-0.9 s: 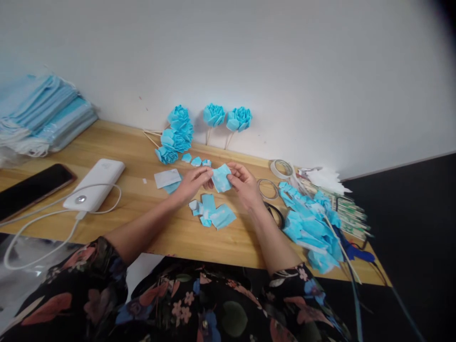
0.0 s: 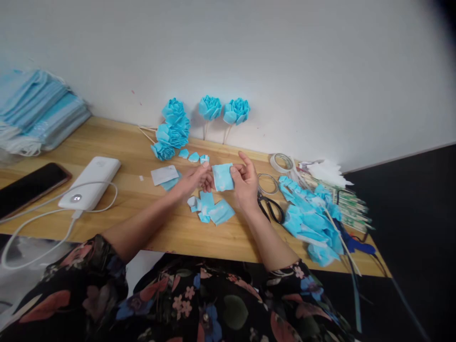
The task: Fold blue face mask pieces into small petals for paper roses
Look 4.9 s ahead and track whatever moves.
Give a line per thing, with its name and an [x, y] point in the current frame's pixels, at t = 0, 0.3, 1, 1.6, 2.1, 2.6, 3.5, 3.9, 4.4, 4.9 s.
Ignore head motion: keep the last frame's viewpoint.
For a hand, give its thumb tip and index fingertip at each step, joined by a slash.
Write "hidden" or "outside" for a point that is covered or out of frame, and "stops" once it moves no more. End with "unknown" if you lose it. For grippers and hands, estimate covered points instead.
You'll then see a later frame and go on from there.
blue mask square with white back: [223, 177] [223, 176] [219, 169] [220, 169] [219, 168] [219, 169] [221, 169] [223, 171] [197, 180] [197, 189]
left hand: [214, 164]/[215, 180] [220, 180]/[211, 183] [215, 174]/[207, 179] [216, 175]/[209, 179] [214, 174]/[208, 178] [214, 174]/[208, 179] [213, 170]/[209, 179] [195, 156]/[195, 149] [181, 145]/[180, 139] [206, 171]/[211, 168]
right hand: [232, 167]/[237, 153] [234, 166]/[239, 153] [229, 170]/[233, 154] [228, 170]/[233, 155] [230, 168]/[233, 155] [232, 168]/[233, 155] [232, 168]/[234, 155] [232, 168]/[233, 156] [212, 170]/[208, 162] [224, 201]/[221, 201]

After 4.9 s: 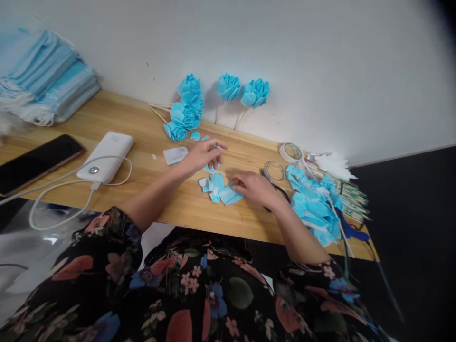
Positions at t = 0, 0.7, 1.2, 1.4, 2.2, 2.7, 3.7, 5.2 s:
blue mask square: [231, 195] [237, 171] [232, 148] [230, 146] [229, 150] [222, 148] [223, 147] [230, 162]
left hand: [220, 153]/[225, 150] [237, 158]/[232, 170] [231, 150]/[222, 154] [230, 147]/[221, 152] [229, 146]/[222, 153] [225, 147]/[221, 150] [223, 149]/[222, 149] [231, 156]/[225, 165]
right hand: [234, 184]/[231, 184] [242, 168]/[237, 158] [248, 142]/[235, 143] [234, 154]/[232, 156] [235, 155]/[235, 154] [238, 154]/[236, 145] [226, 165]/[220, 165] [236, 156]/[235, 147]

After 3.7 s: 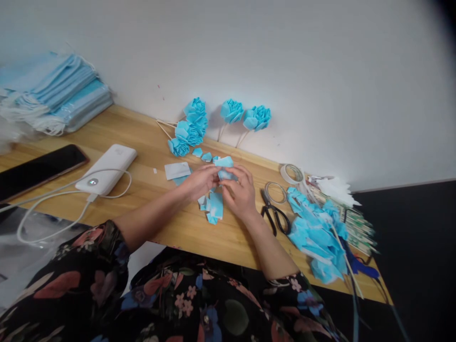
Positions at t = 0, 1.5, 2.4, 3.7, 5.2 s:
blue mask square: [224, 167] [232, 182] [233, 188] [244, 181] [234, 175]
left hand: [224, 168]/[223, 169] [231, 176]/[225, 184] [232, 181]/[222, 190] [232, 183]/[225, 183] [232, 176]/[226, 176]
right hand: [225, 185]/[219, 184] [237, 177]/[235, 167] [233, 179]/[232, 167] [246, 172]/[247, 161] [251, 170]/[241, 162]

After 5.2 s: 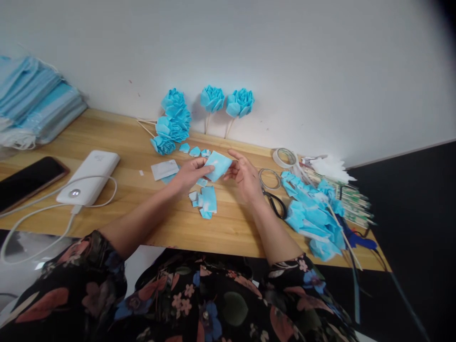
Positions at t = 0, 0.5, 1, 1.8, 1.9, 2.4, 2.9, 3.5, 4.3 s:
blue mask square with white back: hidden hidden hidden [198, 178] [198, 178] [196, 175] [207, 161] [211, 167] [212, 172]
blue mask square: [217, 166] [218, 172] [209, 170] [221, 173] stops
left hand: [219, 168]/[214, 169] [216, 159]/[217, 168] [214, 162]/[210, 164] [198, 147]/[199, 148] [196, 146]/[198, 147] [191, 146]/[195, 144] [196, 142]/[202, 145] [213, 161]/[206, 164] [213, 162]/[207, 165]
right hand: [238, 159]/[227, 152] [225, 167]/[225, 153] [221, 170]/[218, 157] [233, 172]/[230, 158] [235, 169]/[231, 157] [206, 169]/[206, 168] [220, 155]/[222, 157] [220, 160]/[221, 159] [221, 160]/[223, 166]

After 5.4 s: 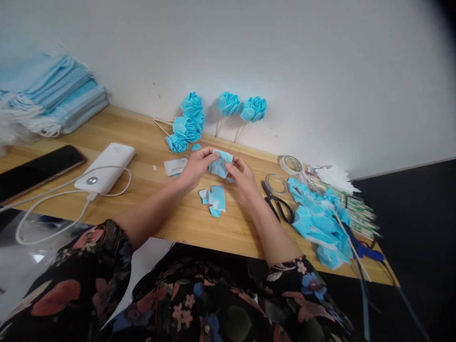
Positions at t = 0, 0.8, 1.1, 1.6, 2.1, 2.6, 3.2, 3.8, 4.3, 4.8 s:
blue mask square with white back: [222, 163] [208, 176] [215, 179] stops
blue and white mask rectangle: [218, 198] [218, 198] [218, 198] [218, 198] [223, 198] [239, 169] [245, 165] [251, 162] [246, 165] [263, 160]
irregular blue mask scrap: [215, 211] [215, 211] [215, 211] [215, 211] [215, 211] [241, 185] [240, 179] [238, 173] [234, 172] [231, 175]
left hand: [221, 154]/[220, 156] [212, 150]/[215, 149] unknown
right hand: [227, 162]/[226, 161] [215, 184]/[210, 174] [225, 179]/[222, 177] [227, 194]/[226, 197] [227, 194]/[229, 197] [244, 167]/[245, 162] [250, 166]/[252, 157] [249, 167]/[256, 158] [246, 168]/[253, 157] [264, 163]/[272, 155]

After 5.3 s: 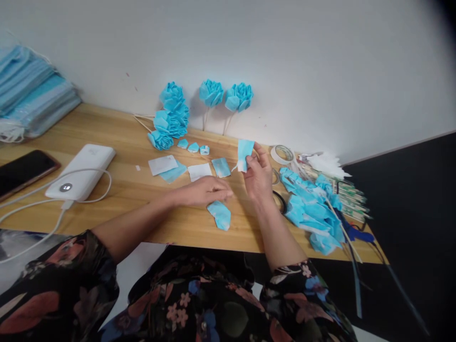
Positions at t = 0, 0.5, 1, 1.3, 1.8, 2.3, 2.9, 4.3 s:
blue and white mask rectangle: [245, 155] [223, 164] [225, 166] [223, 166] [219, 156] [223, 159] [223, 162] [220, 165]
left hand: [233, 195]/[226, 204] [222, 166]/[212, 170] [219, 165]/[213, 167] [217, 150]/[218, 173] [216, 158]/[213, 167] [218, 161]/[215, 169] [221, 162]/[217, 169] [218, 159]/[214, 163]
right hand: [246, 156]/[252, 145] [228, 164]/[230, 151] [225, 168]/[227, 165] [232, 167]/[230, 169] [237, 159]/[234, 152] [224, 168]/[224, 164] [230, 161]/[228, 164] [231, 161]/[230, 151]

